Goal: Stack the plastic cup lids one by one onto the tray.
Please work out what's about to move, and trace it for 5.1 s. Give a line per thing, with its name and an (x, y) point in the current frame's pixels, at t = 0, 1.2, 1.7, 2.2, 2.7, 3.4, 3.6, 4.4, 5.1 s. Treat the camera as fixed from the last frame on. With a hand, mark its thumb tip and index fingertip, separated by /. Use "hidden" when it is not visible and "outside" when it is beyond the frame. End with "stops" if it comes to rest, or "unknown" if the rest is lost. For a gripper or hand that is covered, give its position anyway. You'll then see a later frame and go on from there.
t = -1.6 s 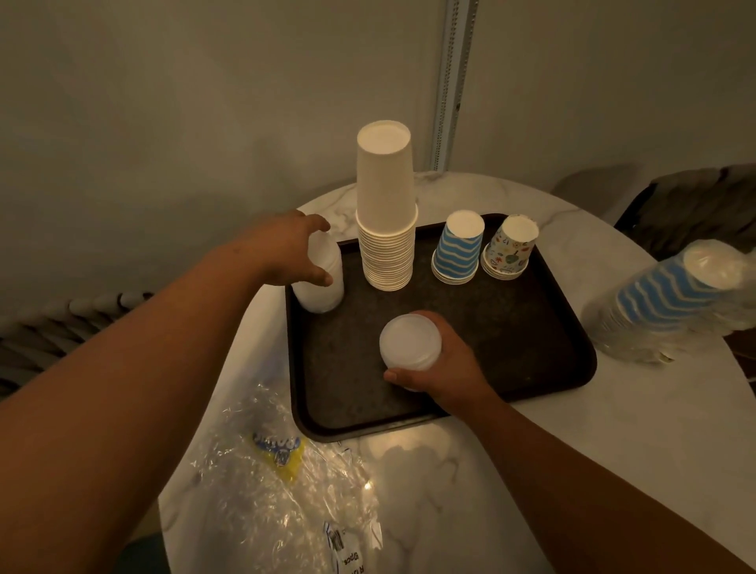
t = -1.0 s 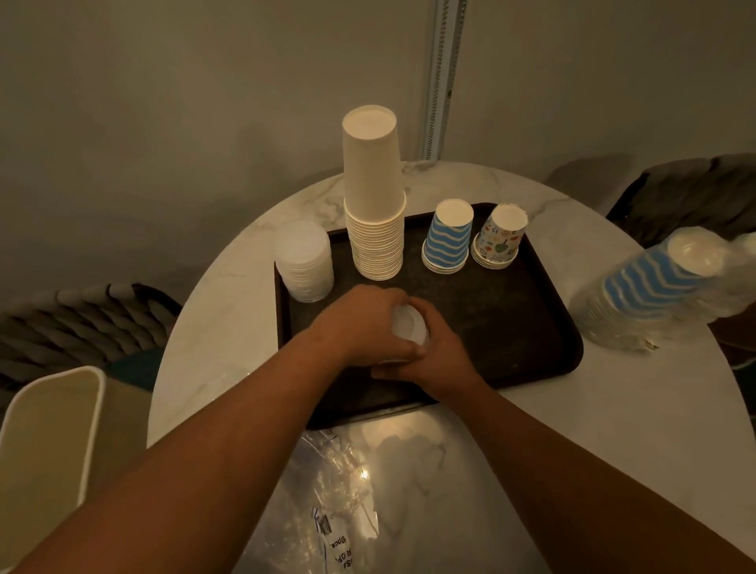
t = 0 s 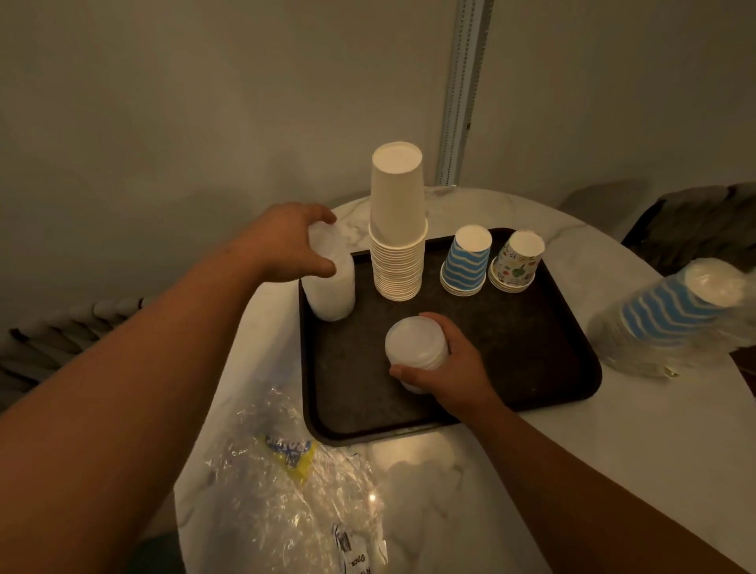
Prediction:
stack of translucent plastic lids: (416, 347) (428, 349) (502, 345) (473, 356) (413, 338) (419, 341) (421, 344) (437, 345) (424, 343)
translucent plastic lid: (325, 241) hidden (341, 264) (341, 264) hidden hidden hidden hidden hidden
translucent plastic lid: hidden hidden hidden hidden (347, 297) (333, 249) (335, 249) (324, 259) (324, 259)
left hand: (336, 266)/(335, 215) (383, 276)/(365, 253) (512, 342)/(472, 334) (509, 337)/(443, 338) (380, 291)/(353, 269) (346, 278)/(341, 224) (350, 280)/(340, 225) (429, 326)/(420, 319) (403, 319)/(400, 308)
right hand: (390, 373)/(418, 317) (404, 382)/(425, 318) (484, 392)/(496, 302) (445, 377)/(455, 311) (383, 345)/(405, 295) (390, 349)/(409, 302) (390, 353)/(410, 304) (405, 381)/(421, 309) (387, 363)/(407, 303)

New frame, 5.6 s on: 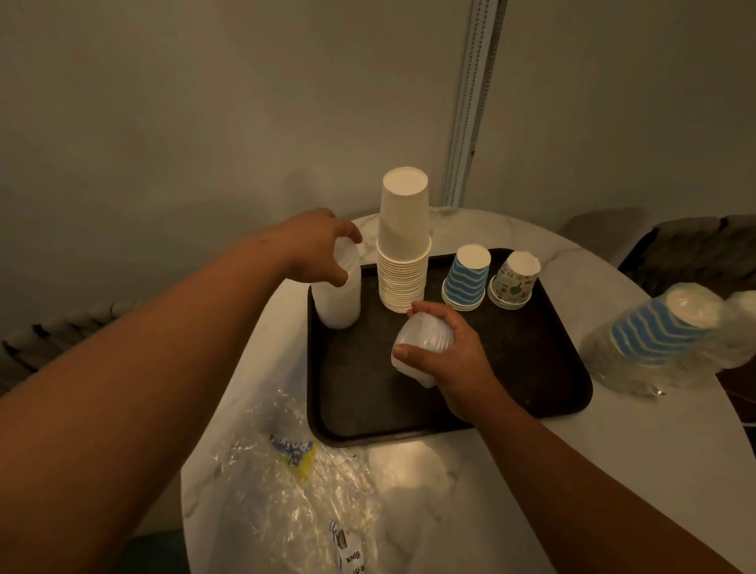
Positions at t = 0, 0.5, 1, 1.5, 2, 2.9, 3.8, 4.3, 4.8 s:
stack of translucent plastic lids: (423, 346) (432, 345) (442, 346) (446, 349) (432, 347) (430, 337) (425, 343) (436, 344) (437, 346)
translucent plastic lid: hidden hidden hidden hidden hidden (396, 339) (339, 253) (346, 254) (347, 253)
left hand: (351, 275)/(363, 230) (353, 288)/(361, 244) (382, 260)/(362, 252) (452, 336)/(435, 341) (433, 331)/(421, 331) (411, 317)/(406, 321) (348, 282)/(347, 228) (356, 287)/(357, 232) (356, 287)/(355, 234)
right hand: (392, 349)/(412, 306) (403, 349)/(422, 307) (408, 356)/(430, 305) (422, 378)/(432, 313) (410, 374)/(422, 307) (401, 356)/(410, 296) (398, 352)/(412, 301) (406, 355)/(420, 304) (408, 360)/(421, 308)

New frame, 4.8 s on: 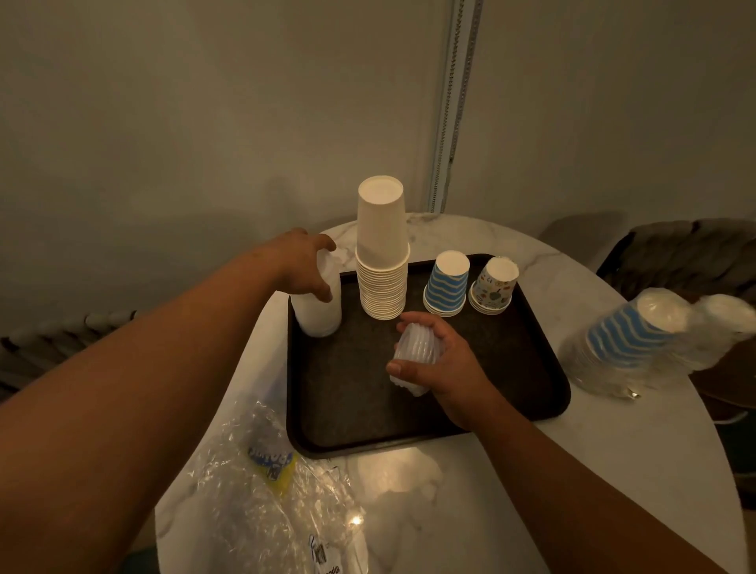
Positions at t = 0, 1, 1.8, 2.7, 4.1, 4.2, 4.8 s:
stack of translucent plastic lids: (415, 355) (412, 349) (402, 346) (405, 348) (286, 232) (298, 235) (312, 257)
translucent plastic lid: (324, 263) (306, 268) (306, 268) hidden hidden hidden hidden
translucent plastic lid: hidden hidden (382, 350) (319, 255) hidden hidden hidden
left hand: (334, 296)/(333, 242) (423, 340)/(414, 337) (399, 320)/(408, 329) (330, 288)/(333, 234) (311, 262)/(289, 203) (311, 268)/(309, 202) (314, 281)/(336, 231)
right hand: (386, 370)/(399, 317) (404, 380)/(397, 302) (387, 369)/(389, 303) (387, 357)/(396, 307) (328, 336)/(357, 293) (322, 333)/(354, 292) (304, 315)/(342, 279)

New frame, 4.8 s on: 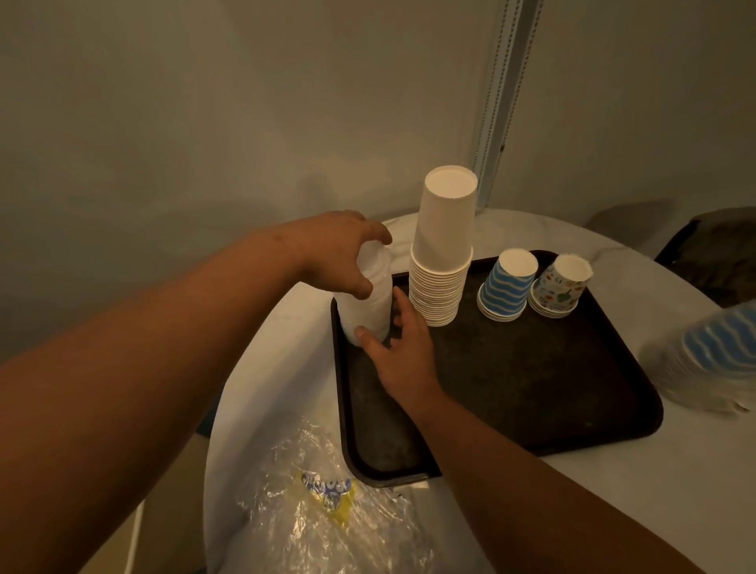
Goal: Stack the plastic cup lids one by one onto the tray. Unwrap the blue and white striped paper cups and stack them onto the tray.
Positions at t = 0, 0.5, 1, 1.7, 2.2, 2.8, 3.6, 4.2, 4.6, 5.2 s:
stack of blue and white striped cups: (717, 349) (717, 349) (717, 349) (724, 339) (708, 394) (536, 487) (530, 521) (529, 495) (468, 477) (546, 475)
clear plastic cup sleeve: (704, 362) (704, 362) (704, 362) (711, 349) (694, 401) (529, 482) (558, 503) (574, 472) (562, 458) (576, 461)
left hand: (373, 288)/(392, 230) (382, 293)/(390, 225) (423, 255)/(405, 186) outside outside (618, 531)/(576, 486) outside/(598, 522) (598, 515)/(623, 510) (505, 492)/(518, 482) outside/(611, 487)
right hand: (357, 325)/(394, 283) (360, 323)/(395, 285) (396, 341)/(424, 302) (750, 438)/(746, 441) outside (659, 538)/(615, 526) outside outside/(719, 565) outside outside

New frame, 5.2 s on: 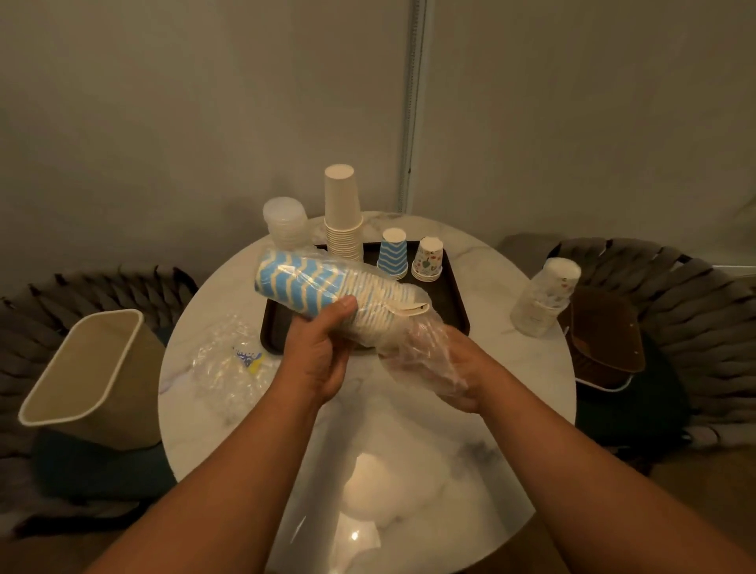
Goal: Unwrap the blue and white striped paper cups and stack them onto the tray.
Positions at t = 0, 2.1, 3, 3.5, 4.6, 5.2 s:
stack of blue and white striped cups: (337, 296) (488, 356) (491, 351) stops
clear plastic cup sleeve: (372, 315) (496, 359) (422, 243) (273, 315) (269, 388) (265, 392)
crumpled plastic wrapper with yellow label: (234, 365) (234, 365) (234, 365) (234, 365) (248, 385) (255, 391)
left hand: (357, 306)/(345, 280) (531, 330)/(513, 310) (476, 157)/(469, 147) (146, 255)/(170, 276) (268, 382)/(255, 351) (262, 362)/(246, 330)
right hand: (393, 345)/(389, 329) (519, 342)/(488, 343) (410, 284)/(421, 257) (313, 373)/(302, 383) (270, 409)/(283, 378) (273, 413)/(288, 377)

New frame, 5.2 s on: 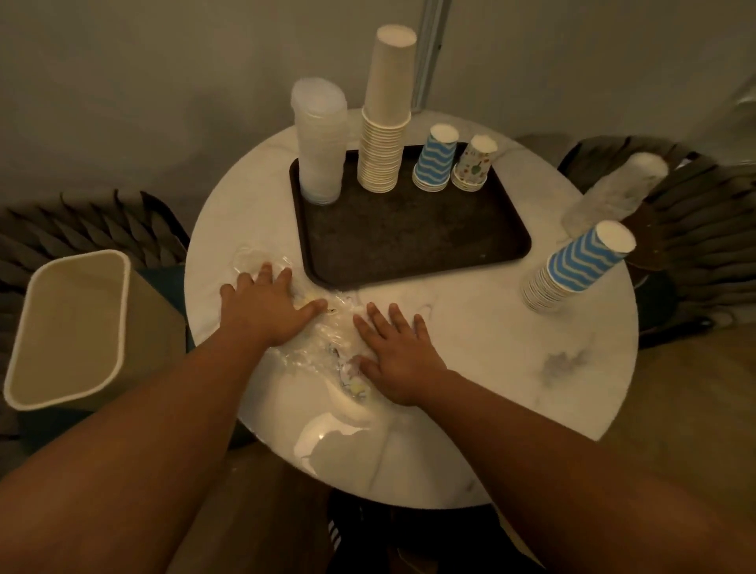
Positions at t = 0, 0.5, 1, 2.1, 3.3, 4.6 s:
stack of blue and white striped cups: (579, 265) (579, 265) (574, 261) (460, 197) (498, 184) (502, 192)
clear plastic cup sleeve: (321, 331) (264, 291) stops
crumpled plastic wrapper with yellow label: (310, 331) (262, 310) stops
blue and white striped paper cup: hidden hidden hidden hidden (461, 130) (445, 141)
left hand: (325, 299)/(285, 264) (507, 304)/(484, 277) (607, 286)/(568, 247) (472, 160)/(441, 156) (475, 122)/(442, 107) (470, 130)/(429, 107)
right hand: (354, 354)/(356, 312) (543, 349)/(536, 359) (545, 305)/(559, 263) (442, 233)/(457, 215) (481, 201)/(488, 188) (487, 205)/(495, 194)

